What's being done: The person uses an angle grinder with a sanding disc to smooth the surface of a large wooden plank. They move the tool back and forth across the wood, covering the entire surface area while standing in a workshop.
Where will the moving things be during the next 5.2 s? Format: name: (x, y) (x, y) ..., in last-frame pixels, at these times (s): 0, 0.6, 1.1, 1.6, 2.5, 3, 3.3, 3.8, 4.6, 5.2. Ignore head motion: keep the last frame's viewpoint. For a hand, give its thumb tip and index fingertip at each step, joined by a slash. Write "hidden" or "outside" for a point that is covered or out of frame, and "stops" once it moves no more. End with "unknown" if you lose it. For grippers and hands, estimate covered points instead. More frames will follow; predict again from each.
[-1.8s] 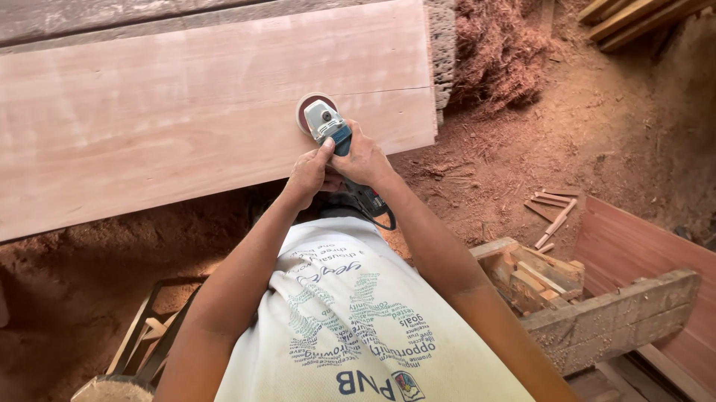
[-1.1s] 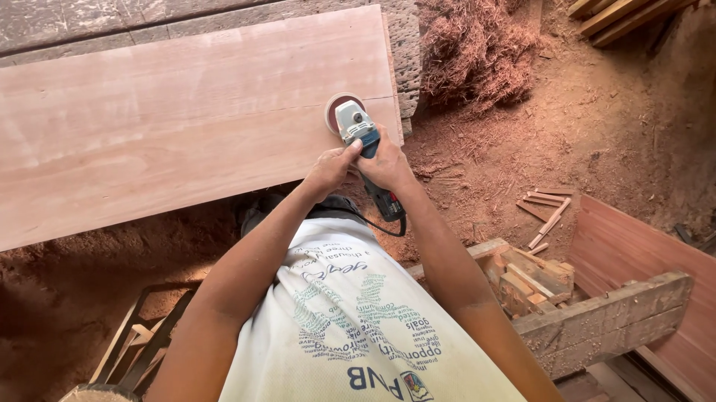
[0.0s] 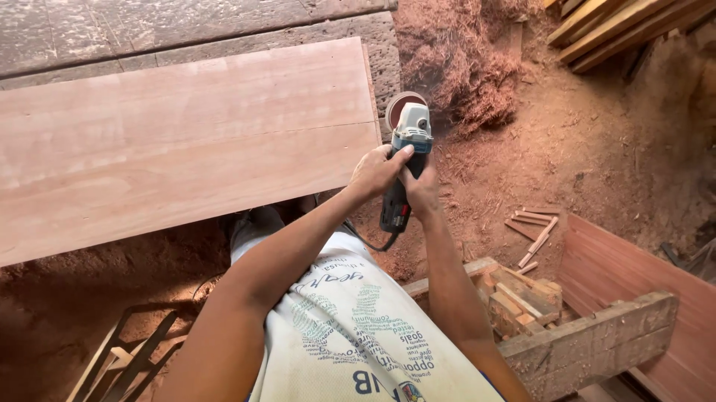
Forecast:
blue angle grinder with sanding disc: (411, 152) (378, 145) (383, 140) (376, 141) (347, 140) (325, 141) (301, 145) (270, 149) (175, 165) (266, 156)
left hand: (408, 147)/(402, 158) (375, 136)/(369, 154) (378, 134)/(372, 151) (367, 133)/(373, 154) (334, 137)/(347, 152) (307, 141)/(326, 153) (281, 146)/(305, 154) (251, 153)/(278, 157) (157, 177)/(186, 168) (252, 160)/(276, 165)
right hand: (397, 163)/(407, 145) (371, 150)/(382, 132) (372, 147)/(385, 133) (365, 150)/(378, 136) (338, 155)/(351, 138) (317, 159)/(330, 132) (294, 164)/(310, 129) (259, 169)/(273, 132) (170, 193)/(184, 139) (259, 179)/(271, 130)

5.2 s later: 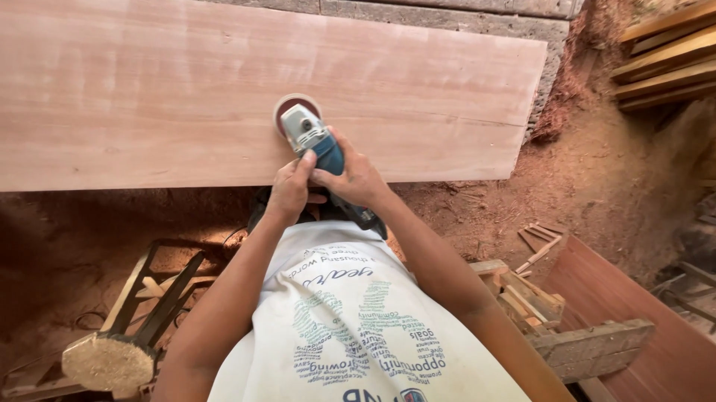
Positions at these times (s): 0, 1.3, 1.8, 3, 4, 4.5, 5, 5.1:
blue angle grinder with sanding disc: (321, 151) (447, 135) (479, 135) (497, 115) (484, 112) (461, 110) (436, 107) (431, 104)
left hand: (307, 154)/(324, 161) (441, 133)/(433, 157) (479, 133)/(465, 155) (502, 108)/(478, 127) (488, 105)/(471, 125) (461, 106)/(451, 121) (433, 104)/(429, 118) (427, 102)/(423, 116)
right hand: (313, 176)/(331, 125) (438, 152)/(453, 116) (470, 150)/(475, 128) (491, 118)/(494, 112) (472, 121)/(479, 112) (451, 123)/(458, 109) (426, 122)/(435, 102) (421, 119)/(431, 97)

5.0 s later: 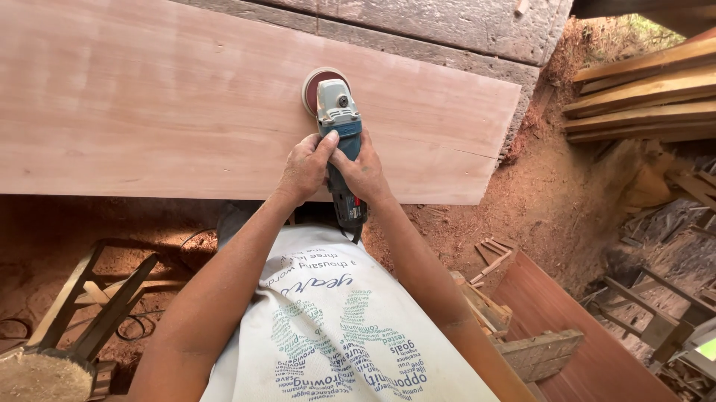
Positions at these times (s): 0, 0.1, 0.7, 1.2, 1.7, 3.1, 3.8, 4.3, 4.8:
blue angle grinder with sanding disc: (342, 134) (336, 131) (268, 103) (119, 55) (175, 61) (383, 85) (436, 104) (470, 107) (440, 85)
left hand: (333, 133)/(337, 144) (326, 130)/(331, 141) (252, 103)/(269, 113) (92, 57)/(137, 70) (149, 58)/(183, 73) (377, 80)/(372, 102) (436, 99)/(421, 116) (480, 101)/(456, 112) (445, 73)/(422, 90)
right hand: (330, 149)/(346, 127) (323, 147)/(340, 121) (253, 121)/(282, 82) (104, 82)/(146, 23) (165, 82)/(193, 32) (373, 95)/(386, 69) (430, 112)/(438, 94) (470, 104)/(469, 102) (437, 84)/(440, 78)

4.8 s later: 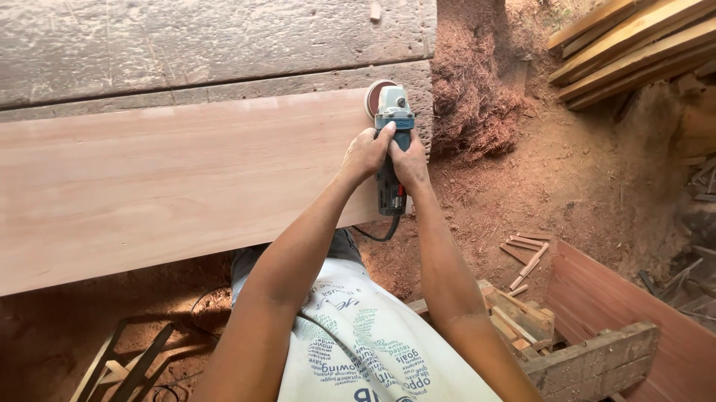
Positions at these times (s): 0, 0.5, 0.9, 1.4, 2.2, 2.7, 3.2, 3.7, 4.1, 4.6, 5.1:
blue angle grinder with sanding disc: (395, 134) (342, 129) (307, 128) (163, 145) (325, 141) (366, 130) (411, 132) (426, 157) (386, 159) (291, 166) (276, 175)
left hand: (392, 124)/(383, 141) (334, 123)/(339, 143) (295, 123)/(304, 141) (144, 150)/(175, 155) (315, 132)/(321, 152) (357, 121)/(359, 142) (408, 121)/(401, 145) (427, 147)/(410, 161) (383, 152)/(375, 171) (277, 170)/(292, 178) (257, 176)/(277, 182)
right hand: (387, 136)/(395, 127) (333, 138)/(344, 124) (296, 140)/(308, 124) (149, 166)/(178, 120) (314, 150)/(330, 133) (355, 137)/(366, 119) (404, 137)/(411, 126) (421, 155)/(428, 147) (379, 166)/(390, 153) (285, 182)/(308, 142) (267, 195)/(288, 146)

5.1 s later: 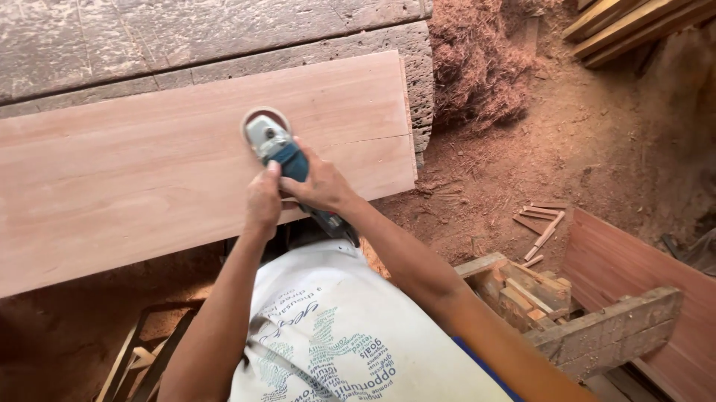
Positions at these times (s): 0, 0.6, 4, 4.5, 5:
blue angle grinder with sanding disc: (289, 163) (432, 178) (283, 248) (276, 243) (371, 218)
left hand: (270, 164)/(290, 170) (437, 171)/(424, 188) unknown
right hand: (280, 181)/(299, 134) (427, 178)/(433, 172) (263, 246)/(277, 237) (253, 254)/(282, 227) (344, 224)/(368, 202)

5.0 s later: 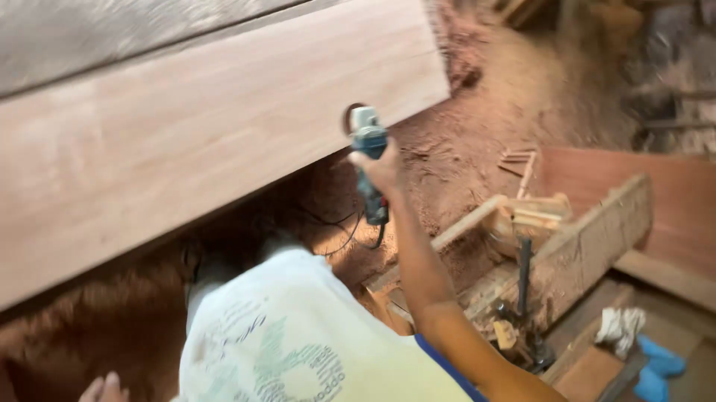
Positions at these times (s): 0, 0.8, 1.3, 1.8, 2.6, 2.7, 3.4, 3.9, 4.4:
blue angle grinder with sanding disc: (370, 151) (356, 165) (314, 185) (283, 207) (240, 222) (230, 224) (166, 245) (130, 258) (103, 295)
right hand: (350, 158)/(364, 140) (338, 168)/(359, 151) (295, 193)/(319, 166) (264, 217)/(289, 187) (228, 234)/(245, 200) (218, 239)/(234, 202) (157, 264)/(167, 228) (122, 278)/(124, 240) (95, 314)/(99, 267)

